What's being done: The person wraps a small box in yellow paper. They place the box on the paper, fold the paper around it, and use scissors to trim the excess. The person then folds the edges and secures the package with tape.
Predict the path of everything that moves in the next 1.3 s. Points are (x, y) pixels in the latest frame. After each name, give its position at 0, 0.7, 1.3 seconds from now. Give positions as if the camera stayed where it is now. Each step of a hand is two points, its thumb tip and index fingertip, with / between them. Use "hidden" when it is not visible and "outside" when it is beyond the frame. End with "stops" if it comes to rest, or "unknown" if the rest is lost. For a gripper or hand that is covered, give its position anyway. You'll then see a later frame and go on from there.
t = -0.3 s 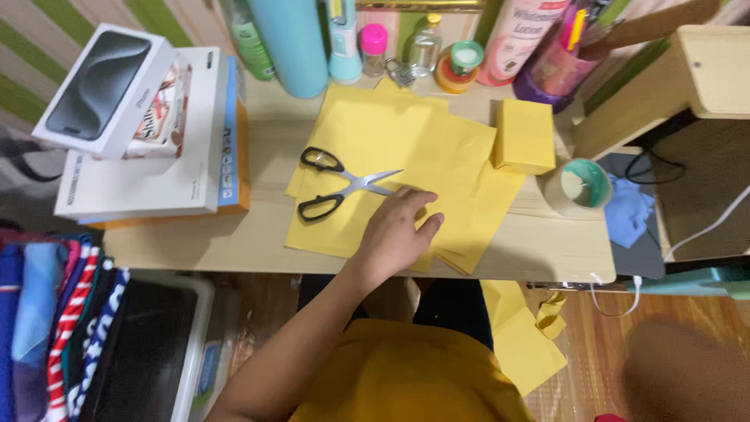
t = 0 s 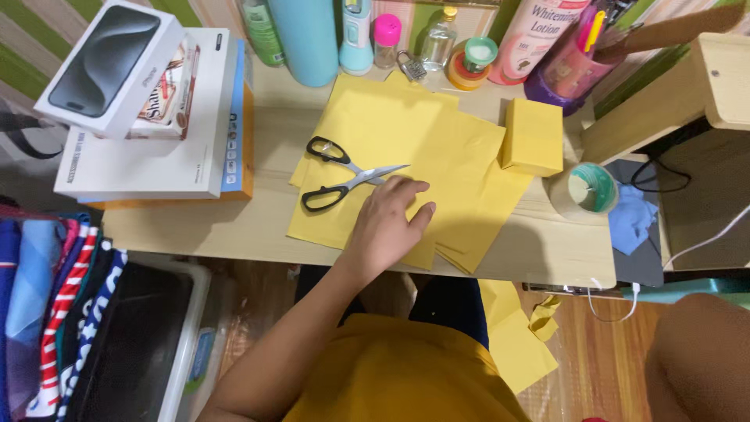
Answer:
white iPhone box: (109, 66) (119, 67) (241, 48)
left hand: (428, 209)/(422, 189) (143, 107)/(15, 40) (255, 111)/(184, 46)
right hand: (467, 193)/(475, 160) (437, 180)/(450, 144) (380, 194)/(385, 171)

